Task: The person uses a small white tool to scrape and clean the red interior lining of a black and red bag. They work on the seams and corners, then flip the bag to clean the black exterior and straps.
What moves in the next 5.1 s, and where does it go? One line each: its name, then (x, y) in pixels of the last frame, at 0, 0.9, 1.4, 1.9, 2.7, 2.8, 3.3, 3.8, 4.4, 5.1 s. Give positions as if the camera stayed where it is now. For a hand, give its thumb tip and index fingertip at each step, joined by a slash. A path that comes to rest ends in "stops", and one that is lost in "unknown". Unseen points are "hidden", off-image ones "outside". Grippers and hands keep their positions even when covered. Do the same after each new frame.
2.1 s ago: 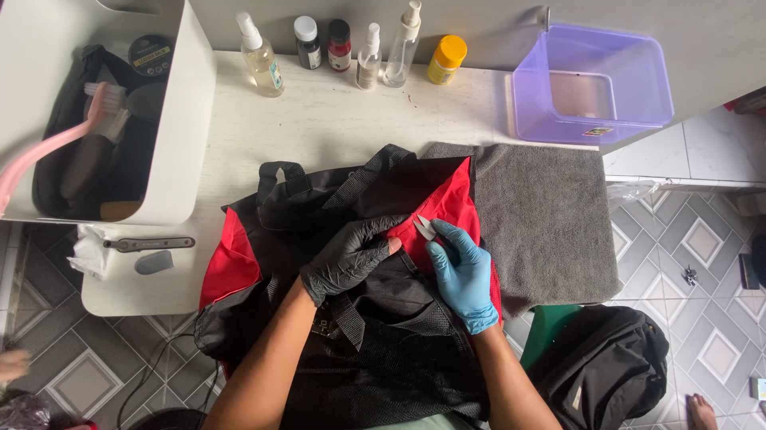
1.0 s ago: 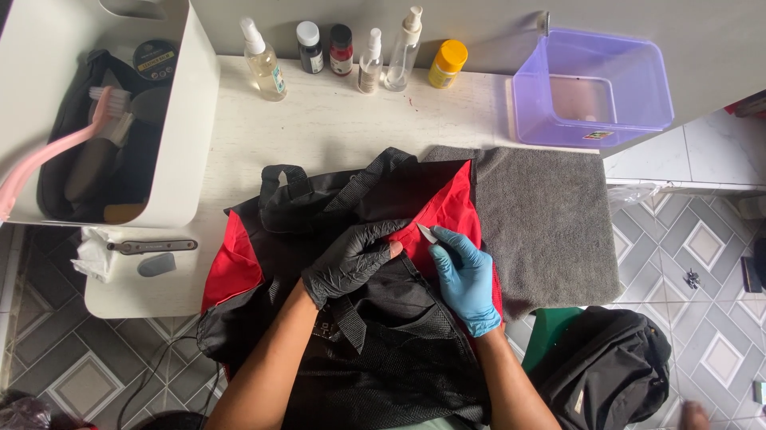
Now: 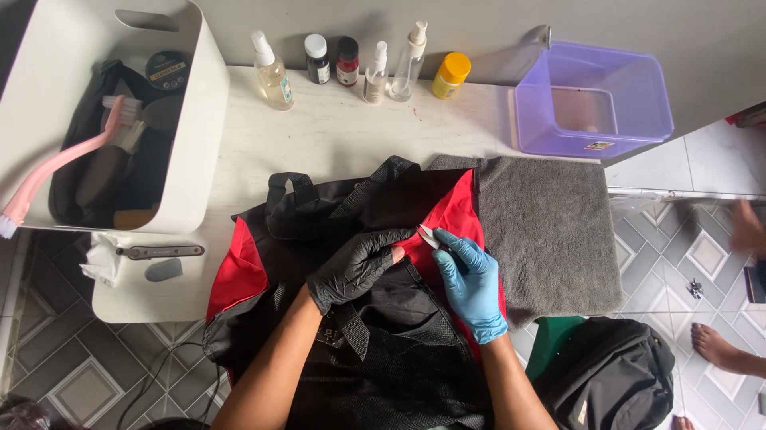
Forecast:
small thread snips: (438, 244) (439, 247) (441, 246) (441, 248) (451, 237) (449, 239) (441, 248) (459, 237) (441, 239) (434, 243)
left hand: (403, 252)/(415, 236) (401, 251)/(417, 236) (401, 251)/(415, 236) (401, 251)/(417, 236) (407, 235)/(414, 222) (406, 234)/(412, 224) (426, 240)/(422, 224) (382, 194)/(394, 209) (407, 246)/(410, 234) (403, 234)/(406, 236)
right hand: (430, 254)/(432, 232) (434, 255)/(438, 236) (434, 255)/(440, 236) (437, 256)/(439, 238) (447, 246)/(449, 225) (443, 247)/(446, 226) (423, 256)/(437, 234) (455, 243)/(445, 226) (422, 244)/(438, 216) (421, 248)/(428, 233)

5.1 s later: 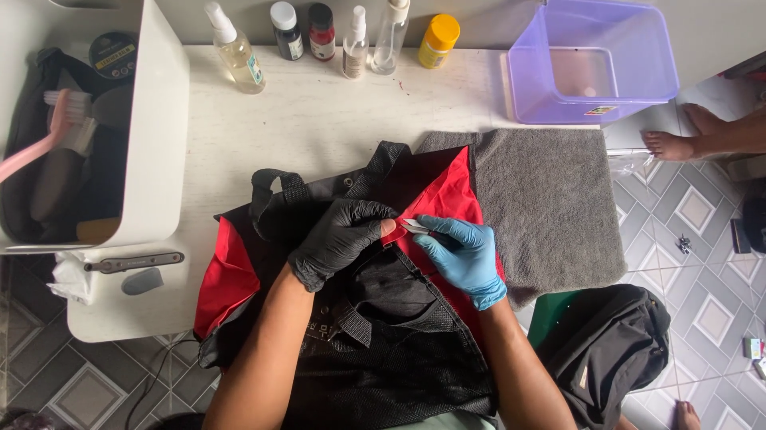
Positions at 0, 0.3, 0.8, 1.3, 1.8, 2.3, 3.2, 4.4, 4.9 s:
small thread snips: (426, 231) (427, 230) (430, 228) (455, 211) (440, 229) (432, 231) (432, 231) (446, 222) (440, 218)
left hand: (392, 224)/(396, 225) (393, 224)/(397, 224) (390, 224)/(395, 225) (390, 223)/(395, 224) (402, 224)/(401, 224) (404, 225)/(404, 224) (401, 221)/(405, 225) (406, 231)/(406, 213) (386, 204)/(376, 230)
right hand: (412, 237)/(419, 220) (411, 235)/(418, 221) (420, 235)/(425, 222) (450, 218)/(439, 193) (428, 235)/(440, 213) (418, 233)/(430, 217) (420, 233)/(428, 219) (431, 227)/(443, 209) (419, 227)/(438, 203)

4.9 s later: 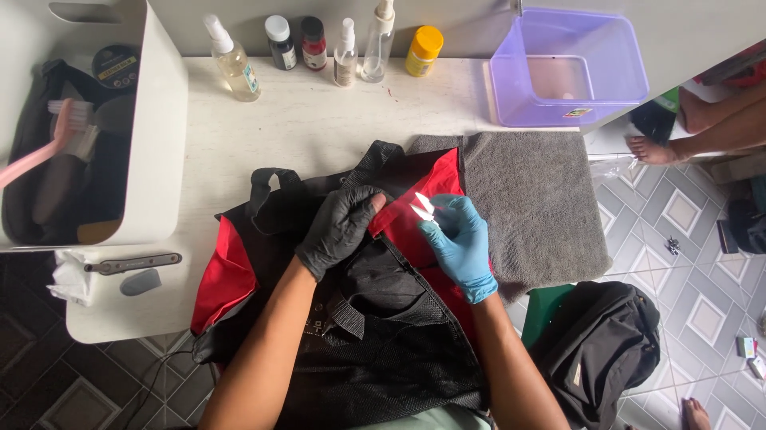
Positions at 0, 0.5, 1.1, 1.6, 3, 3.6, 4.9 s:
small thread snips: (432, 215) (424, 222) (422, 228) (425, 224) (419, 246) (420, 240) (417, 240)
left hand: (380, 199)/(371, 225) (398, 245)/(401, 209) (400, 245)/(406, 211) (402, 257)/(408, 201) (393, 241)/(396, 228) (392, 241)/(394, 223) (389, 242)/(395, 220)
right hand: (412, 224)/(430, 201) (409, 233)/(420, 213) (408, 237)/(417, 221) (413, 231)/(422, 217) (406, 252)/(420, 234) (407, 248)/(420, 231) (405, 245)/(418, 233)

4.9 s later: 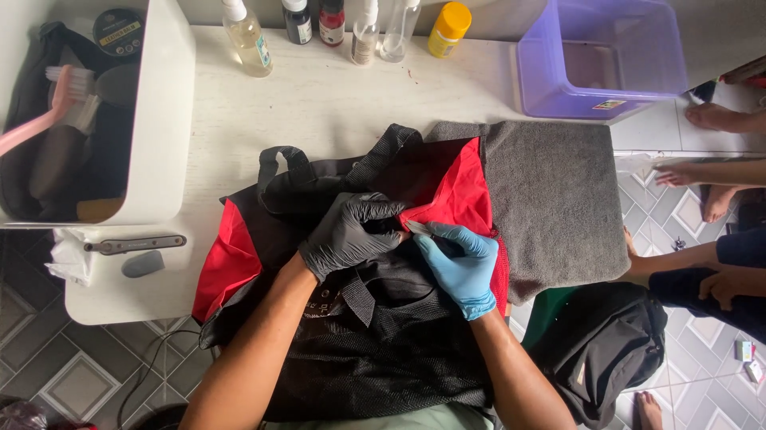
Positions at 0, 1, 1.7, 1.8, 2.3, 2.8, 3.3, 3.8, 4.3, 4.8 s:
black and red bag: (361, 275) (360, 275) (361, 276) (362, 276) (360, 277) (359, 277) (356, 282) (355, 288) (353, 298) (352, 298)
small thread snips: (430, 234) (432, 233) (432, 234) (433, 234) (427, 234) (426, 234) (448, 228) (468, 264) (471, 283) (468, 292)
left hand: (402, 237)/(409, 213) (406, 234)/(409, 214) (405, 238)/(409, 217) (406, 240)/(408, 222) (403, 237)/(402, 231) (400, 237)/(403, 232) (409, 254)/(411, 211) (421, 273)/(414, 240) (437, 307)/(429, 269) (440, 315)/(445, 280)
right hand: (417, 239)/(430, 227) (418, 238)/(431, 227) (419, 238)/(431, 229) (415, 239)/(429, 227) (412, 241)/(426, 230) (409, 241)/(423, 230) (437, 234)/(445, 218) (448, 277)/(459, 250) (450, 304)/(462, 267) (451, 316)/(467, 285)

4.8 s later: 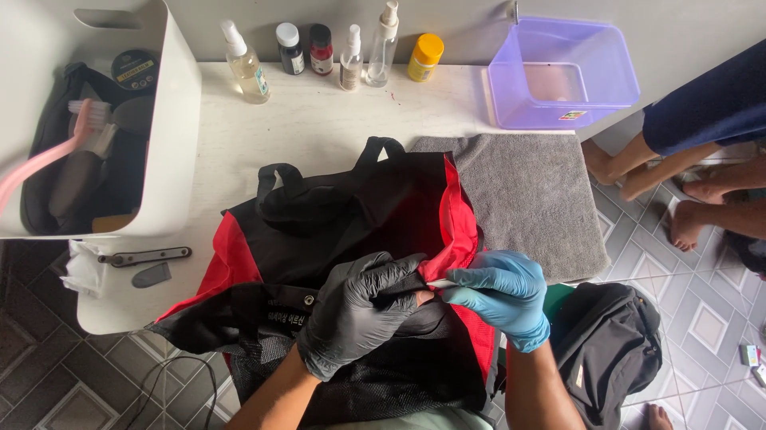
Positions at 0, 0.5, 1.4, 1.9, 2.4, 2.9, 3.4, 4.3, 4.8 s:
small thread snips: (455, 283) (459, 282) (473, 327) (468, 322) (465, 318) (460, 315) (462, 314) (458, 319) (468, 310)
left hand: (427, 298)/(429, 266) (428, 300)/(425, 265) (429, 318)/(425, 279) (434, 322)/(427, 282) (435, 324)/(428, 282) (428, 316)/(425, 278) (430, 314)/(426, 277) (428, 317)/(423, 281) (418, 325)/(425, 306)
right hand: (441, 307)/(454, 276) (443, 302)/(454, 275) (457, 342)/(466, 302) (453, 339)/(465, 302) (449, 326)/(458, 300) (440, 330)/(452, 297) (444, 331)/(456, 299) (440, 332)/(452, 305) (449, 322)/(463, 289)

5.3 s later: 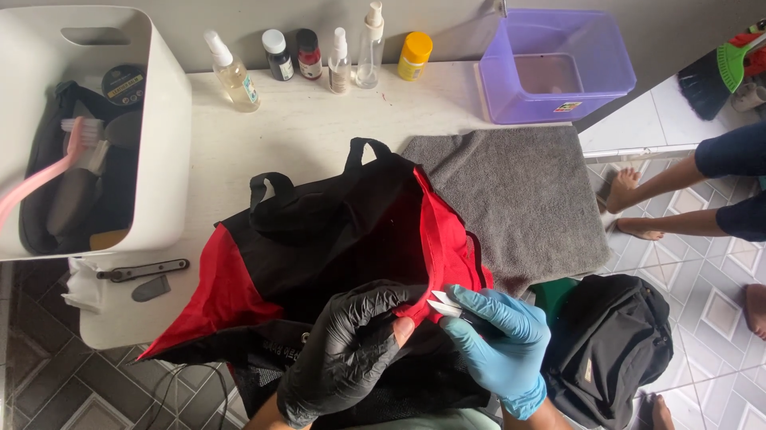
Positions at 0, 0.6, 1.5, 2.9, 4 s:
left hand: (407, 326)/(424, 300) (397, 327)/(418, 300) (402, 322)/(419, 303) (408, 319)/(422, 312) (410, 317)/(422, 318)
right hand: (440, 324)/(453, 292) (439, 329)/(455, 304) (453, 328)/(474, 291) (428, 331)/(445, 298) (433, 329)/(445, 303)

